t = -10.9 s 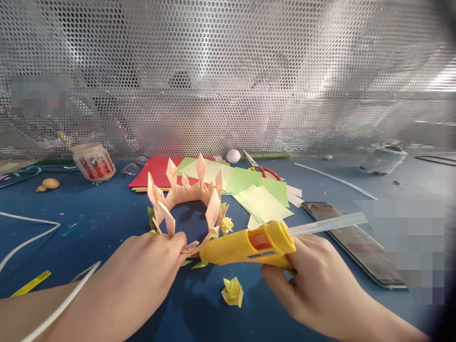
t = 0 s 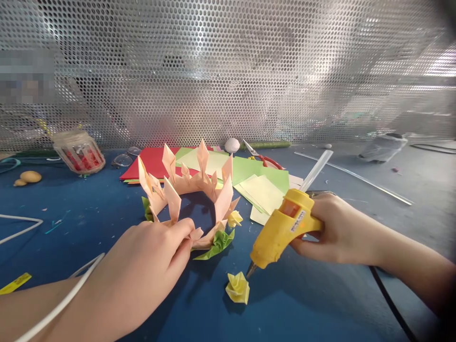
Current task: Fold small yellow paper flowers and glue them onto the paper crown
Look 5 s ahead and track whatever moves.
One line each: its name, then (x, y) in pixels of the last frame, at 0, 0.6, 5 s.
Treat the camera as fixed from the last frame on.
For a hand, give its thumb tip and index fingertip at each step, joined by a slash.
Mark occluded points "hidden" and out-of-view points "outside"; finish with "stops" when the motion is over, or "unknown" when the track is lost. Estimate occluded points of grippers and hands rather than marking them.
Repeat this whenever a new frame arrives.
small yellow paper flower: (238, 288) (238, 288) (227, 284)

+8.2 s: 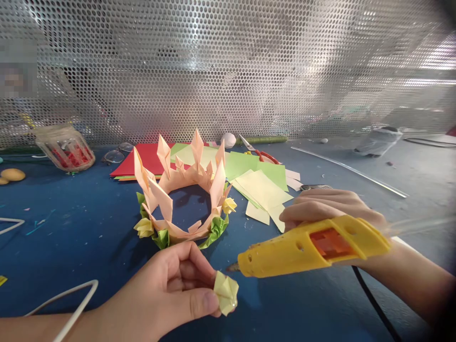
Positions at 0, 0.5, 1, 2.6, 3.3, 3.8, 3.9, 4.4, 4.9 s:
small yellow paper flower: (226, 293) (233, 339) hidden (210, 264) (206, 261) (201, 271) (200, 269) stops
yellow hot glue gun: (317, 246) (331, 181) (282, 175) (280, 191) stops
peach paper crown: (184, 199) (184, 199) (184, 199) (182, 194) (185, 195) (191, 202) stops
left hand: (232, 294)/(207, 282) outside/(226, 326) unknown
right hand: (286, 232)/(287, 230) (296, 187)/(318, 200) (276, 179)/(295, 182) (223, 278)/(213, 275) (221, 270)/(212, 277) (226, 279)/(205, 283) (224, 276)/(204, 283) (220, 276)/(206, 282) (213, 276)/(204, 280)

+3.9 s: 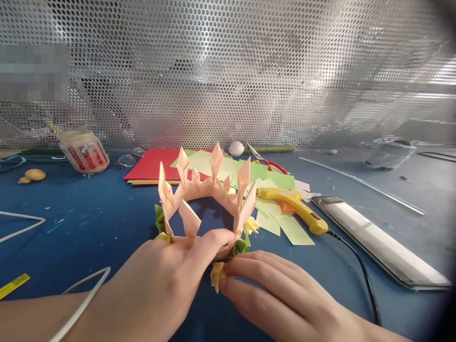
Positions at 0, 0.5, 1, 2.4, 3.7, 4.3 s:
left hand: (190, 252)/(226, 246) (196, 253)/(230, 249) (195, 254)/(232, 244) (204, 273)/(226, 251) (206, 272)/(234, 253) (205, 275)/(237, 250)
right hand: (244, 284)/(220, 290) (240, 283)/(222, 289) (231, 283)/(220, 287) unknown

